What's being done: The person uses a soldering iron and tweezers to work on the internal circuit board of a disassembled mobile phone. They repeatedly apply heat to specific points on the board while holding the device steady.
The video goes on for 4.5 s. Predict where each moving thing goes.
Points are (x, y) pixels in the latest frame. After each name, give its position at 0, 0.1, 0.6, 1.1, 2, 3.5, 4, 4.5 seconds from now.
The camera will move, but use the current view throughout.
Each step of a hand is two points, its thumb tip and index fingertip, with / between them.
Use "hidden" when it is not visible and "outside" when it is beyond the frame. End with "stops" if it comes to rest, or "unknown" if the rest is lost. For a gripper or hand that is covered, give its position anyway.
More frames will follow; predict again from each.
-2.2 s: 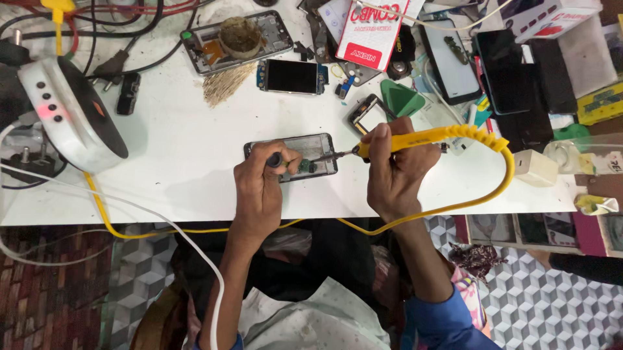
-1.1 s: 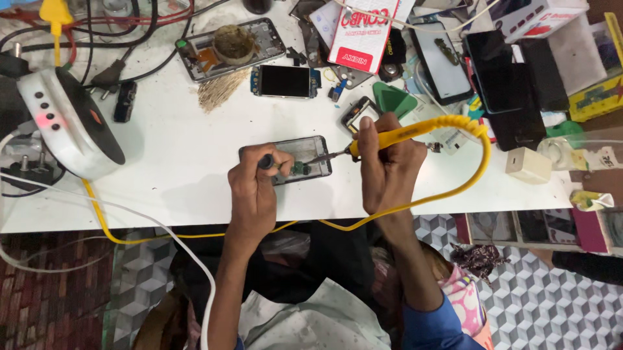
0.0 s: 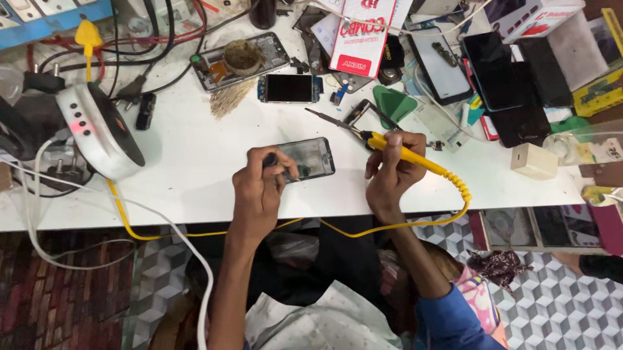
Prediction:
yellow soldering iron: (394, 149) (398, 154) (405, 158) (403, 159) (404, 159) (312, 73) (304, 71) (383, 104)
black and green screwdriver: (272, 160) (271, 157) (259, 147) (273, 151) (274, 145) (267, 163) (269, 166) (263, 157)
small green circuit board: (300, 172) (300, 170) (295, 156) (300, 152) (294, 151) (292, 165) (295, 165) (294, 160)
left hand: (272, 163)/(282, 159) (268, 154)/(280, 152) (257, 142)/(264, 144) (272, 147)/(280, 146) (271, 140)/(279, 141) (267, 161)/(272, 153) (270, 163)/(276, 159) (261, 154)/(269, 147)
right hand: (396, 140)/(393, 143) (400, 143)/(395, 146) (407, 146)/(399, 150) (406, 150)/(401, 151) (413, 148)/(405, 152) (306, 72)/(306, 60) (297, 76)/(295, 64) (373, 102)/(383, 90)

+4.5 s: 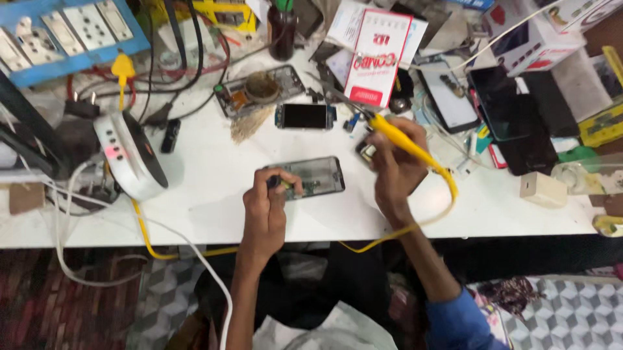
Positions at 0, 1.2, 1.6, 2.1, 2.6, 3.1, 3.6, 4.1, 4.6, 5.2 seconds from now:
yellow soldering iron: (392, 135) (406, 197) (406, 195) (403, 195) (401, 197) (381, 180) (365, 162) (390, 185) (399, 201) (402, 194)
black and green screwdriver: (279, 183) (275, 179) (275, 179) (277, 180) (276, 180) (277, 182) (278, 183) (272, 180) (266, 170) (277, 173)
left hand: (278, 179)/(285, 173) (278, 176)/(283, 170) (278, 174)/(283, 170) (280, 177)/(285, 171) (277, 178)/(283, 172) (278, 179)/(285, 172) (278, 182)/(286, 174) (268, 176)/(279, 173) (261, 166)/(274, 168) (276, 170)/(284, 164)
right hand: (383, 133)/(392, 122) (419, 189)/(404, 194) (416, 185)/(401, 191) (414, 184)/(398, 191) (410, 188)/(394, 194) (377, 163)/(371, 178) (345, 153)/(350, 168) (389, 163)/(381, 182) (409, 183)/(396, 195) (415, 182)/(397, 189)

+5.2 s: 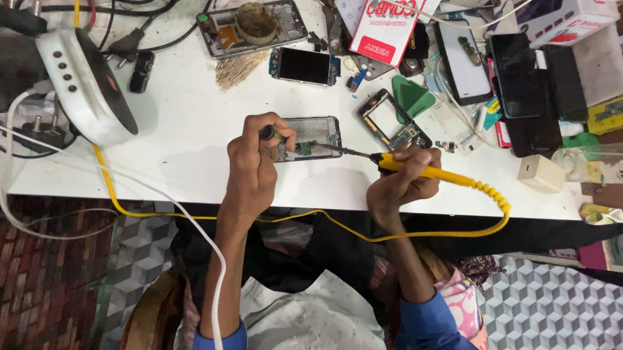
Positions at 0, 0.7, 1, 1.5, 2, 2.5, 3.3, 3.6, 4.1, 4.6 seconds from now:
yellow soldering iron: (409, 167) (407, 169) (404, 169) (395, 169) (394, 172) (407, 170) (402, 165) (394, 154) (407, 128) (331, 40)
black and green screwdriver: (273, 134) (273, 136) (273, 137) (259, 130) (267, 132) stops
left hand: (271, 130)/(282, 125) (268, 140)/(282, 126) (273, 141)/(284, 126) (258, 125)/(275, 122) (262, 134)/(276, 120) (265, 139)/(279, 123) (268, 141)/(283, 121) (268, 138)/(283, 120) (265, 134)/(278, 122) (268, 126)/(277, 122)
right hand: (426, 155)/(404, 161) (426, 160)/(404, 164) (421, 160)/(403, 163) (404, 152)/(383, 162) (406, 153)/(383, 163) (427, 158)/(410, 165) (420, 148)/(401, 156) (402, 129)/(379, 150) (411, 121)/(410, 119) (323, 39)/(321, 29)

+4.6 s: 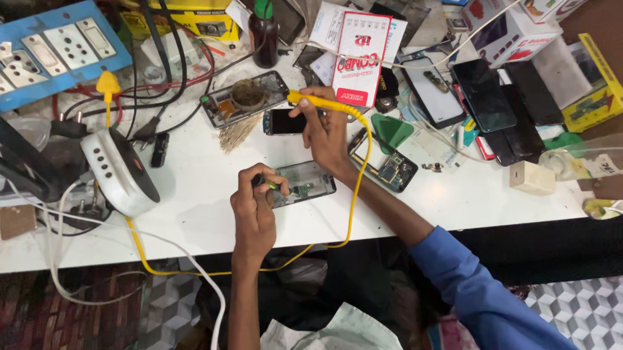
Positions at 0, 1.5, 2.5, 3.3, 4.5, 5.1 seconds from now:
yellow soldering iron: (311, 100) (401, 157) (393, 198) (393, 200) (362, 163) (319, 96)
right hand: (303, 101)/(302, 94) (405, 159)/(398, 148) (399, 189)/(384, 194) (400, 191)/(384, 197) (349, 154)/(344, 170) (315, 94)/(314, 87)

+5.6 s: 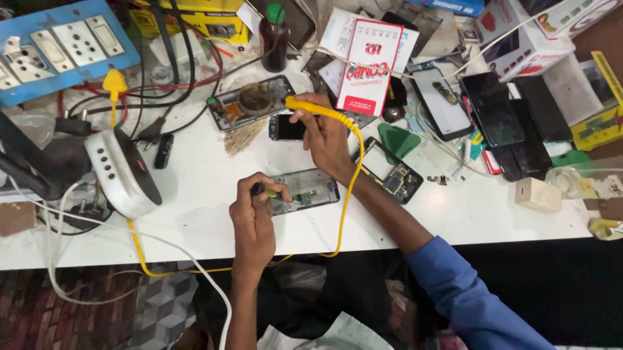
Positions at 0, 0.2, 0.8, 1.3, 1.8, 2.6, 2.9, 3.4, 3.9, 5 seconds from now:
yellow soldering iron: (308, 107) (305, 105) (405, 196) (395, 193) (395, 192) (397, 192) (396, 195) (405, 191) (404, 193) (394, 194)
black and green screwdriver: (265, 191) (264, 188) (264, 185) (259, 187) (267, 188) (265, 189) (265, 189) (269, 185) (268, 178) (282, 176)
left hand: (262, 185)/(270, 180) (261, 186)/(270, 181) (261, 181)/(272, 177) (256, 184)/(267, 178) (261, 184)/(273, 176) (261, 184)/(271, 179) (259, 187)/(271, 178) (265, 180)/(273, 176) (263, 171)/(272, 167) (284, 174)/(292, 163)
right hand: (301, 109)/(299, 98) (301, 109)/(297, 97) (427, 188)/(408, 190) (415, 186)/(400, 189) (414, 183)/(397, 187) (415, 185)/(396, 190) (412, 186)/(394, 191) (425, 184)/(405, 188) (422, 184)/(401, 189) (410, 188)/(394, 190)

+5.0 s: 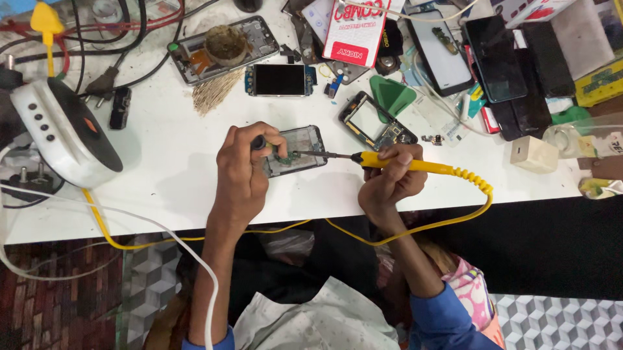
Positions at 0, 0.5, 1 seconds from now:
yellow soldering iron: (390, 162) (387, 165) (368, 140)
right hand: (409, 156)/(390, 157) (406, 155)/(387, 159) (369, 121)/(355, 137)

